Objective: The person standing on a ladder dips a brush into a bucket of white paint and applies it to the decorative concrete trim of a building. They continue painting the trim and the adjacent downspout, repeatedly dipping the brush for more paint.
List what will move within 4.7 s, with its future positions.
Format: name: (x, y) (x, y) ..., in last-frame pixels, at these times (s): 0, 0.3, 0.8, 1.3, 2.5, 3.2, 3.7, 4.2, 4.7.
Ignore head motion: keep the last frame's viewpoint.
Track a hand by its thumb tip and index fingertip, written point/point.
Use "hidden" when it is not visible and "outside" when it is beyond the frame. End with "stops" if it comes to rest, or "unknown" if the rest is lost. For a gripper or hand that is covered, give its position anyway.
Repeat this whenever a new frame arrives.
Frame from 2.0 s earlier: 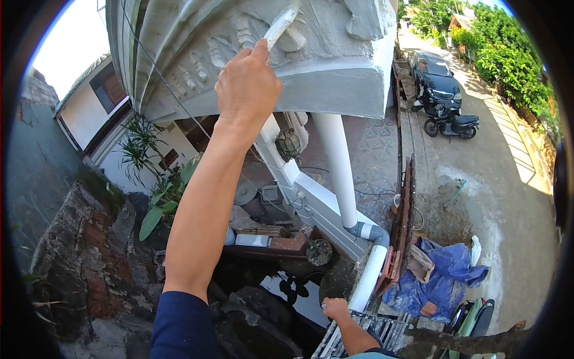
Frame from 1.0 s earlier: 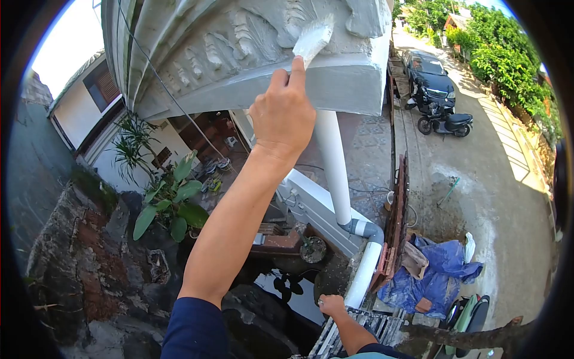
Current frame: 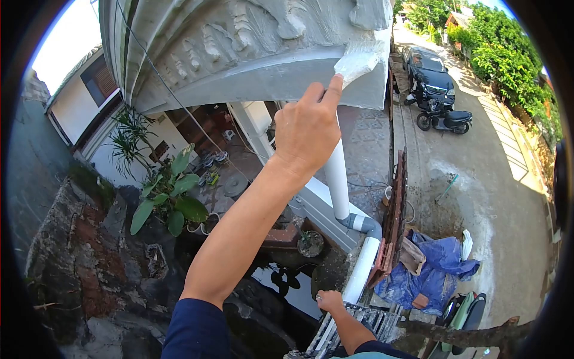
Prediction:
white paintbrush: (354, 65) (321, 58) (268, 66) (289, 64) (253, 31) (263, 53) (317, 66) (229, 76) (256, 79)
left hand: (330, 104)/(335, 80) (296, 85)/(302, 66) (251, 95)/(253, 77) (269, 103)/(267, 83) (257, 50)/(258, 46) (264, 71)/(270, 74) (312, 86)/(318, 91) (230, 86)/(233, 89) (259, 97)/(263, 95)

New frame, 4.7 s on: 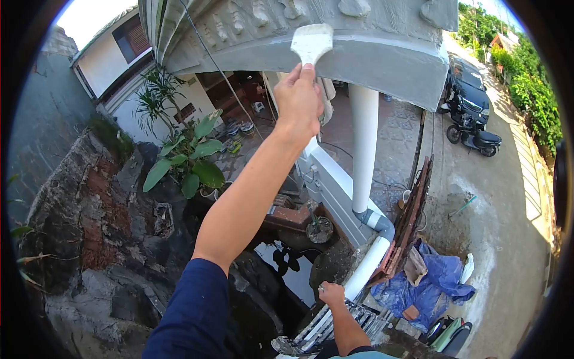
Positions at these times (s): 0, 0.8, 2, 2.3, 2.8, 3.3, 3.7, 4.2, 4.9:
white paintbrush: (311, 48) (297, 53) (257, 52) (321, 49) (283, 50) (351, 77) (283, 54) (357, 74) (259, 43)
left hand: (312, 67)/(315, 66) (299, 69)/(303, 66) (243, 74)/(243, 67) (300, 69)/(306, 58) (285, 72)/(279, 68) (339, 101)/(338, 88) (281, 72)/(276, 66) (339, 94)/(336, 82) (243, 55)/(243, 50)

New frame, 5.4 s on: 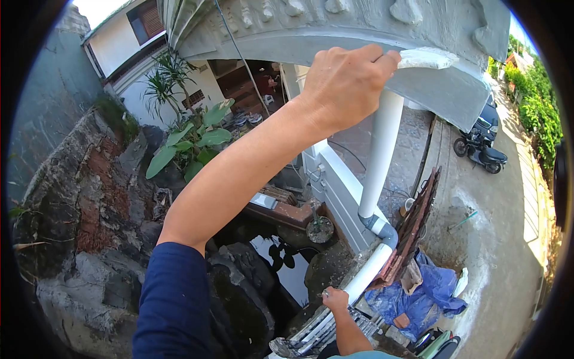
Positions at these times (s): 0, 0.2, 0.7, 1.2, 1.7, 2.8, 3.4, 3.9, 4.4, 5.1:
white paintbrush: (418, 59) (301, 33) (414, 75) (302, 59) (360, 74) (295, 22) (326, 34) (335, 33) (311, 48) (409, 98)
left hand: (380, 71)/(386, 58) (279, 52)/(282, 39) (399, 102)/(395, 92) (291, 76)/(286, 69) (343, 93)/(339, 81) (271, 18)/(279, 13) (297, 33)/(306, 27) (321, 28)/(315, 25) (299, 64)/(296, 58) (388, 125)/(388, 111)

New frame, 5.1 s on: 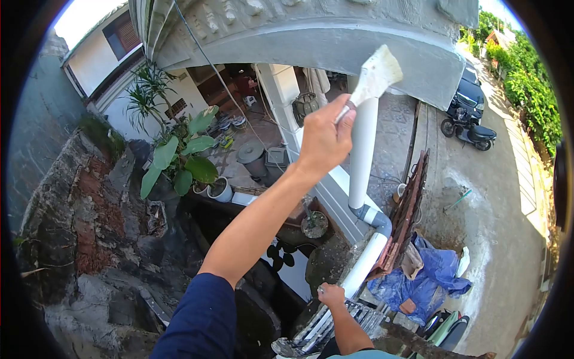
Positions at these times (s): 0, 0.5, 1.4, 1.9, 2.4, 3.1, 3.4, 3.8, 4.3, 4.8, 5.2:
white paintbrush: (372, 81) (288, 67) (351, 88) (275, 66) (378, 106) (289, 71) (443, 152) (299, 74) (399, 95) (253, 76) (324, 92)
left hand: (352, 113)/(351, 98) (292, 84)/(287, 83) (345, 120)/(343, 105) (261, 83)/(259, 79) (368, 138)/(366, 124) (293, 90)/(289, 90) (418, 176)/(421, 157) (283, 97)/(285, 96) (359, 105)/(360, 102) (246, 92)/(243, 98) (311, 120)/(311, 123)

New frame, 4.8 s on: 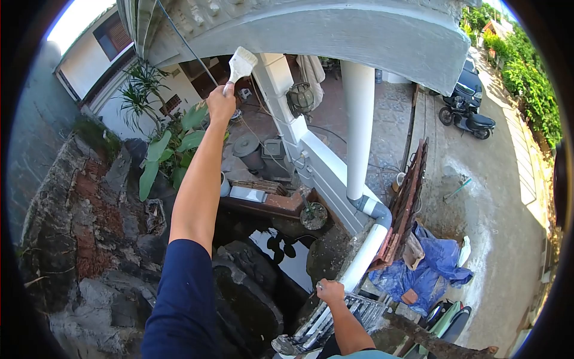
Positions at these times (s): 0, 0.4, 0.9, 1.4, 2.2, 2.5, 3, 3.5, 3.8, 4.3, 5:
white paintbrush: (239, 66) (314, 78) (391, 77) (234, 65) (283, 53) (249, 40) (321, 59) (294, 63) (428, 120) (251, 49) (255, 65)
left hand: (232, 83)/(229, 91) (300, 110)/(301, 113) (379, 122)/(374, 107) (228, 80)/(228, 84) (268, 82)/(267, 83) (249, 55)/(247, 60) (304, 96)/(303, 92) (299, 88)/(295, 89) (392, 150)/(391, 132) (249, 67)/(246, 71) (252, 84)/(251, 86)

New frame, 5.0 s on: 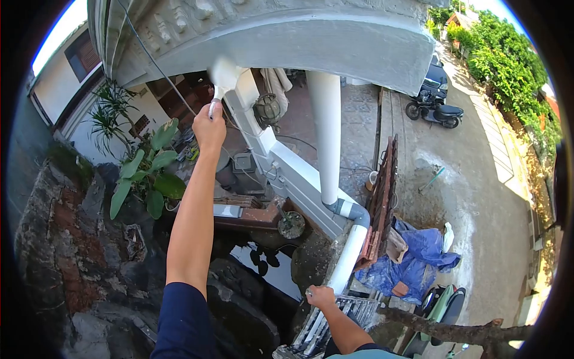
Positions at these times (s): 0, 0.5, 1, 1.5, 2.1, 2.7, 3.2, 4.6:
white paintbrush: (222, 82) (370, 98) (347, 106) (250, 89) (277, 67) (357, 47) (186, 65) (391, 117)
left hand: (221, 102)/(219, 104) (340, 125)/(339, 119) (316, 143)/(313, 130) (241, 117)/(237, 114) (255, 96)/(257, 103) (318, 68)/(315, 71) (180, 78)/(177, 87) (373, 157)/(364, 161)

